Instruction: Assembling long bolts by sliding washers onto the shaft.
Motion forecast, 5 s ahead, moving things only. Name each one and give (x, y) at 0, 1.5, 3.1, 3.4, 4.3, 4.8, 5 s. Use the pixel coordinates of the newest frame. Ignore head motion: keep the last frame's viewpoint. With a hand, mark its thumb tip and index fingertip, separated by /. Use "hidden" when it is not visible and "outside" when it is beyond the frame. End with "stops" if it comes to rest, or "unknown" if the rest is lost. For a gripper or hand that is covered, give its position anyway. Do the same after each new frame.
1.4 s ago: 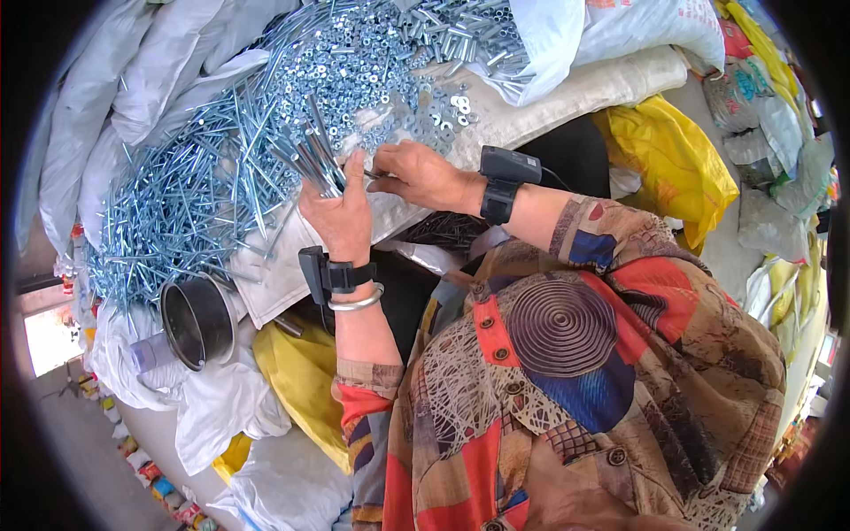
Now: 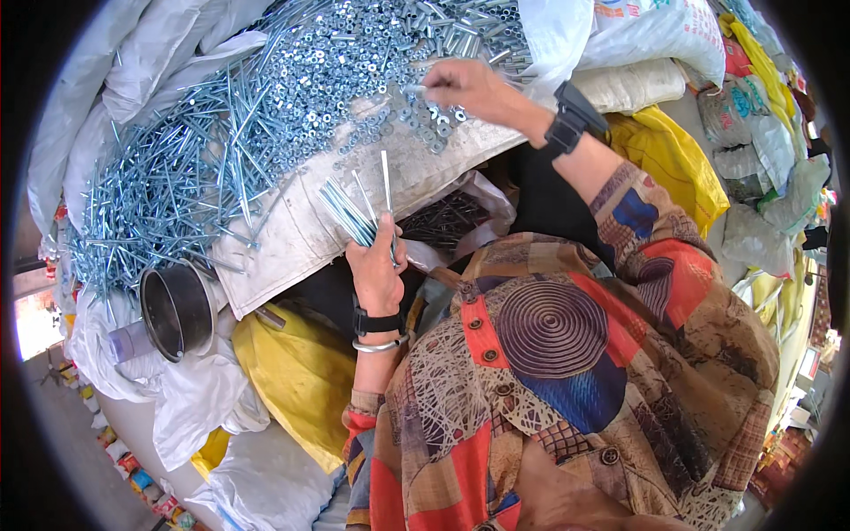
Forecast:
bundle of long bolts: (349, 215) (329, 225) (329, 226) (329, 228) (319, 228) (325, 221) (326, 211)
long bolt: (386, 186) (380, 198) (376, 195) (373, 199) (357, 195) (368, 194) (373, 189)
metal sleeve: (416, 89) (380, 208) (376, 204) (373, 205) (359, 204) (368, 200) (373, 196)
flat washer: hidden hidden (373, 159) (367, 174) (357, 191) (367, 185) hidden
hex nut: hidden hidden hidden hidden (343, 142) (363, 153) hidden
left hand: (386, 216)/(389, 226) (372, 226)/(372, 236) (371, 224)/(369, 239) (371, 223)/(370, 239) (358, 222)/(359, 231) (361, 220)/(358, 240) (361, 207)/(370, 222)
right hand: (426, 97)/(425, 93) (394, 125)/(398, 122) (382, 168)/(374, 159) (379, 173)/(368, 167) (346, 146)/(346, 143) (365, 173)/(365, 167) (371, 174)/(363, 179)

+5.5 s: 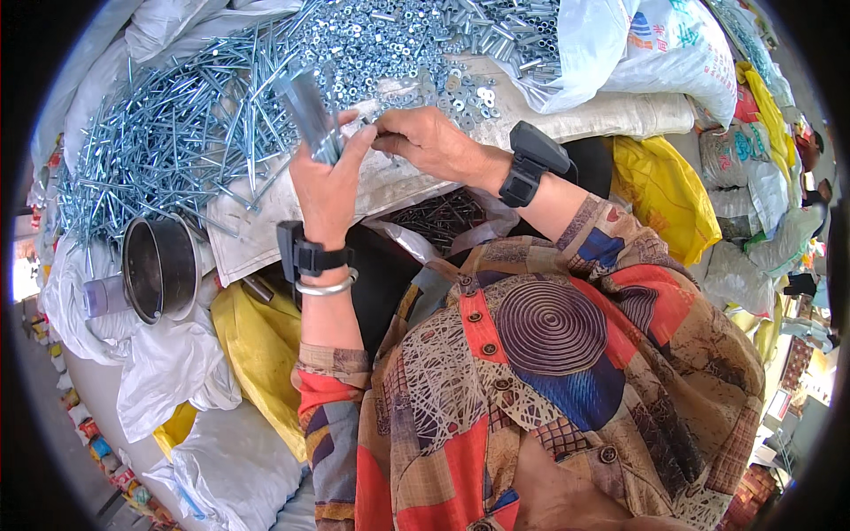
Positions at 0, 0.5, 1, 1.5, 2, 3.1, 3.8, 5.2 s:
bundle of long bolts: (312, 117) (353, 92) (354, 97) (361, 99) (359, 103) (353, 168) (358, 178) (308, 197)
long bolt: (369, 134) (378, 136) (381, 144) (385, 146) (384, 147) hidden hidden hidden
long bolt: hidden hidden hidden hidden hidden (376, 171) (403, 172) (358, 187)
metal sleeve: hidden hidden hidden hidden hidden (506, 68) (447, 116) (357, 194)
left hand: (366, 131)/(357, 128) (383, 110)/(362, 110) (382, 115)/(360, 117) (385, 118)/(364, 118) (387, 117)/(366, 120) (372, 182)/(377, 193) (393, 192)/(387, 204) (343, 199)/(346, 210)
right hand: (380, 144)/(381, 134) (362, 153)/(370, 125) (394, 118)/(379, 105) (413, 105)/(391, 94) (413, 104)/(397, 89) (509, 73)/(514, 70) (459, 114)/(448, 110) (451, 134)/(451, 126)

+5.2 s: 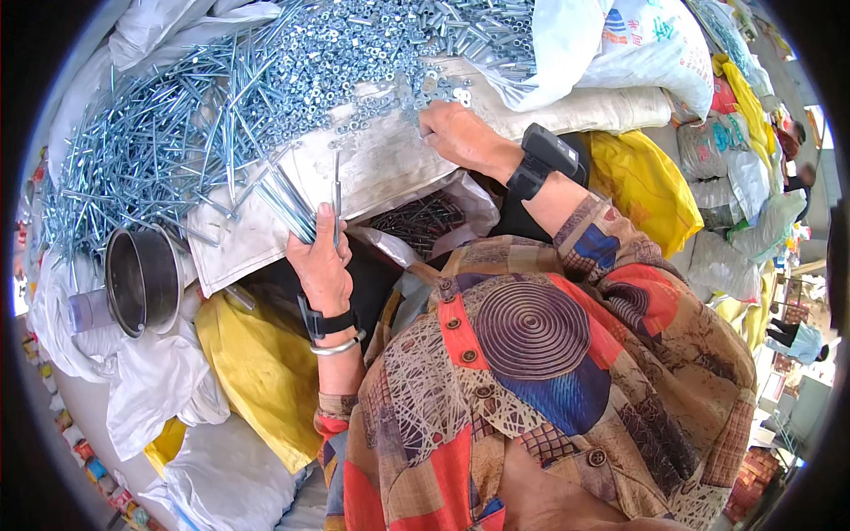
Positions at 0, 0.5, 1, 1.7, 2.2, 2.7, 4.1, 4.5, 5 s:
bundle of long bolts: (288, 204) (286, 211) (285, 211) (290, 209) (295, 208) (296, 207) (318, 200) stops
long bolt: (337, 192) (332, 198) (331, 197) (335, 196) (339, 195) (340, 194) (363, 187) (361, 182) (362, 180)
metal sleeve: (337, 199) (332, 203) (331, 202) (335, 201) (339, 200) (341, 199) (362, 193) stops
flat washer: hidden hidden hidden hidden (381, 140) (379, 144) (365, 162) (362, 175) (361, 174)
hex nut: hidden hidden hidden hidden hidden hidden hidden (352, 84) (362, 118)
left hand: (323, 204)/(327, 216) (321, 210)/(323, 220) (319, 211)/(323, 221) (324, 209)/(326, 217) (326, 209)/(330, 217) (329, 208)/(330, 216) (354, 205)/(349, 217) stops
right hand: (429, 136)/(429, 128) (422, 130)/(412, 126) (434, 138)/(427, 129) (386, 134)/(376, 129) (390, 146)/(394, 140) (388, 144)/(386, 137) (375, 159)/(365, 154) (358, 88)/(357, 81) (376, 121)/(363, 111)

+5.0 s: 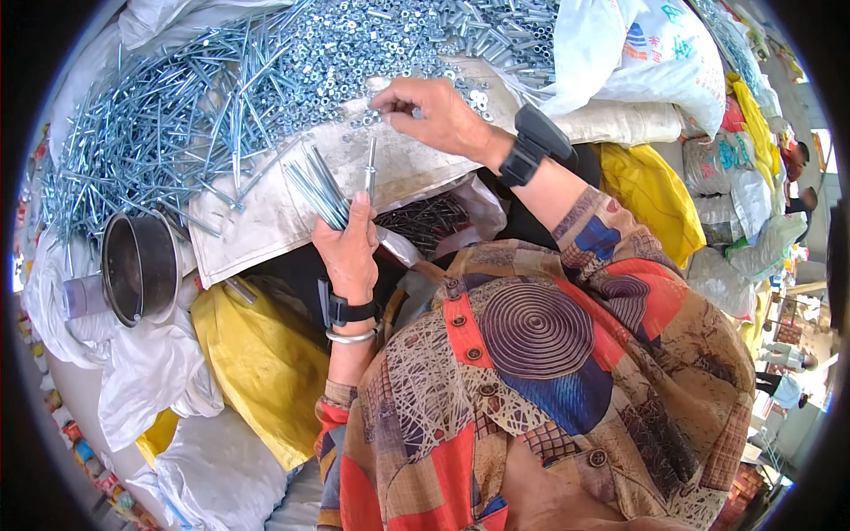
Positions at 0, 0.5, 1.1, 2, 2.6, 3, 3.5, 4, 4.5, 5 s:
bundle of long bolts: (320, 189) (327, 188) (310, 172) (340, 98) (338, 103) (341, 103) (344, 104) (319, 118) (340, 151) (366, 163)
long bolt: (371, 174) (376, 176) (384, 163) (370, 139) (376, 147) (377, 148) (378, 144) (374, 160) hidden hidden
long bolt: hidden hidden hidden hidden hidden hidden hidden hidden (388, 141) (414, 151)
metal sleeve: (369, 181) (374, 181) (384, 162) hidden hidden hidden hidden hidden hidden hidden
metal sleeve: hidden hidden hidden hidden hidden hidden hidden hidden (508, 49) (447, 105)
hex nut: (376, 112) (383, 149) hidden hidden hidden hidden hidden hidden hidden hidden
left hand: (363, 193)/(359, 207) (366, 195)/(359, 210) (352, 172)/(356, 185) (374, 114)/(358, 116) (369, 119)/(351, 110) (373, 120)/(355, 110) (375, 120)/(357, 111) (358, 130)/(349, 143) (371, 165)/(362, 175) (402, 179)/(390, 186)
right hand: (390, 115)/(377, 104) (396, 149)/(384, 140) (390, 133)/(389, 146) (347, 152)/(363, 132) (391, 112)/(376, 97) (400, 113)/(380, 93) (374, 153)/(373, 138) (381, 180)/(392, 167) (509, 72)/(503, 67) (454, 101)/(443, 87)

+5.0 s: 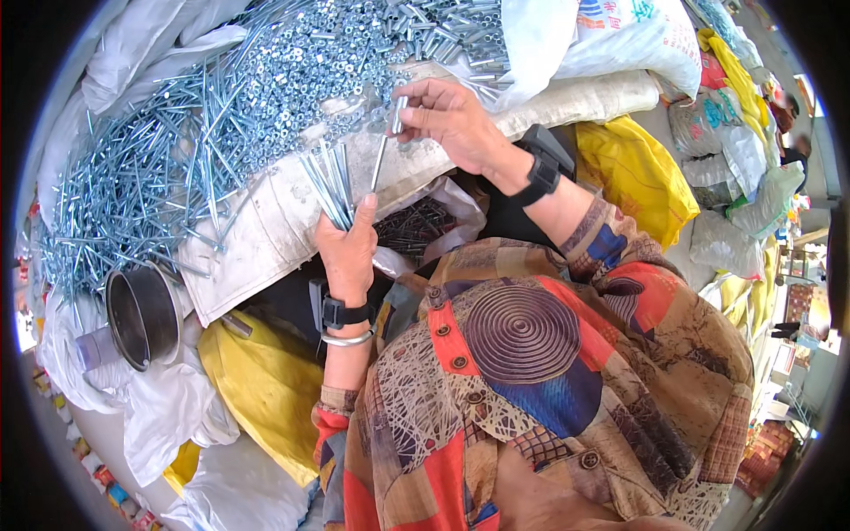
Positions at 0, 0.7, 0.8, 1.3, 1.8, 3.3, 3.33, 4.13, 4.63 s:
bundle of long bolts: (332, 187) (335, 199) (324, 205) (268, 224) (264, 227) (293, 221) stops
long bolt: (377, 167) (376, 186) (368, 186) (304, 207) (298, 211) (336, 194) (336, 194) (323, 197) (332, 194)
metal sleeve: (400, 115) (379, 172) (368, 181) (306, 210) (299, 213) (336, 202) (336, 202) (325, 204) (332, 202)
flat washer: hidden hidden hidden hidden (349, 152) (338, 157) (339, 157) (323, 190) (331, 189)
left hand: (369, 197)/(360, 205) (365, 209)/(351, 220) (354, 210)/(351, 222) (294, 220)/(306, 230) (288, 223)/(299, 235) (334, 218)/(315, 234) (335, 218)/(316, 234) (325, 221)/(322, 233) (328, 220)/(326, 231)
right hand: (406, 111)/(394, 98) (385, 163)/(381, 153) (383, 150)/(379, 150) (373, 152)/(367, 151) (357, 157)/(351, 150) (345, 165)/(341, 156) (345, 164)/(341, 155) (335, 161)/(319, 154) (321, 114)/(312, 111)

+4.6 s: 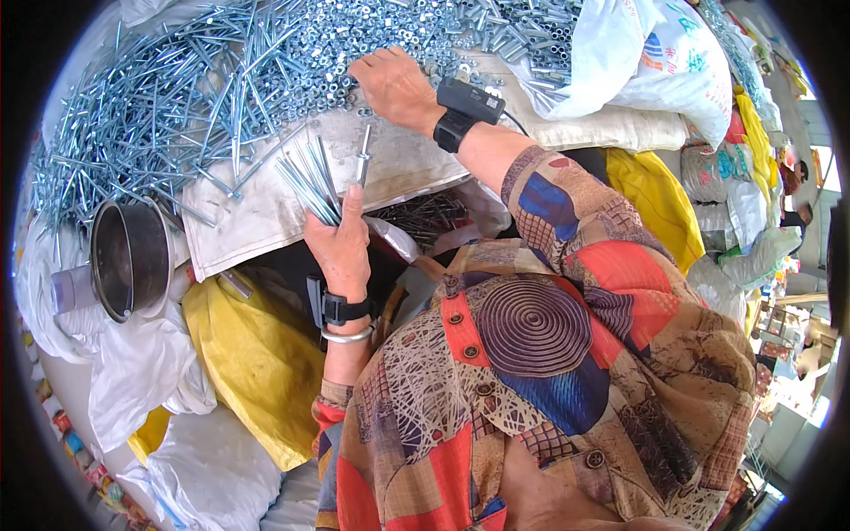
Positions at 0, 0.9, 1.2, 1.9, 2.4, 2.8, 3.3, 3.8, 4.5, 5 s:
bundle of long bolts: (312, 183) (309, 180) (308, 181) (312, 182) (340, 183) (338, 163) (288, 127) (332, 100) (338, 95) (345, 97)
long bolt: (363, 162) (358, 160) (357, 160) (362, 161) (386, 177) (382, 149) (380, 134) (377, 144) (383, 146) (383, 147)
metal sleeve: (361, 170) (358, 168) (355, 168) (360, 169) (386, 177) (381, 159) hidden hidden hidden hidden
flat washer: (363, 157) (360, 155) (357, 153) (363, 156) (388, 162) hidden hidden hidden hidden hidden
hex nut: hidden (356, 92) (374, 93) (368, 122) hidden hidden hidden hidden hidden hidden
left hand: (353, 187)/(347, 199) (350, 186)/(343, 196) (350, 185)/(342, 197) (355, 187)/(347, 202) (376, 191)/(371, 204) (379, 171)/(382, 175) (344, 132)/(332, 137) (376, 122)/(361, 124) (381, 110)/(358, 118) (383, 116)/(364, 109)
right hand: (364, 80)/(355, 75) (371, 101)/(367, 100) (379, 97)/(371, 87) (371, 121)/(360, 115) (397, 141)/(382, 124) (387, 158)/(373, 159) (376, 138)/(378, 128) (370, 162)/(382, 143) (396, 134)/(390, 108) (406, 111)/(387, 97)

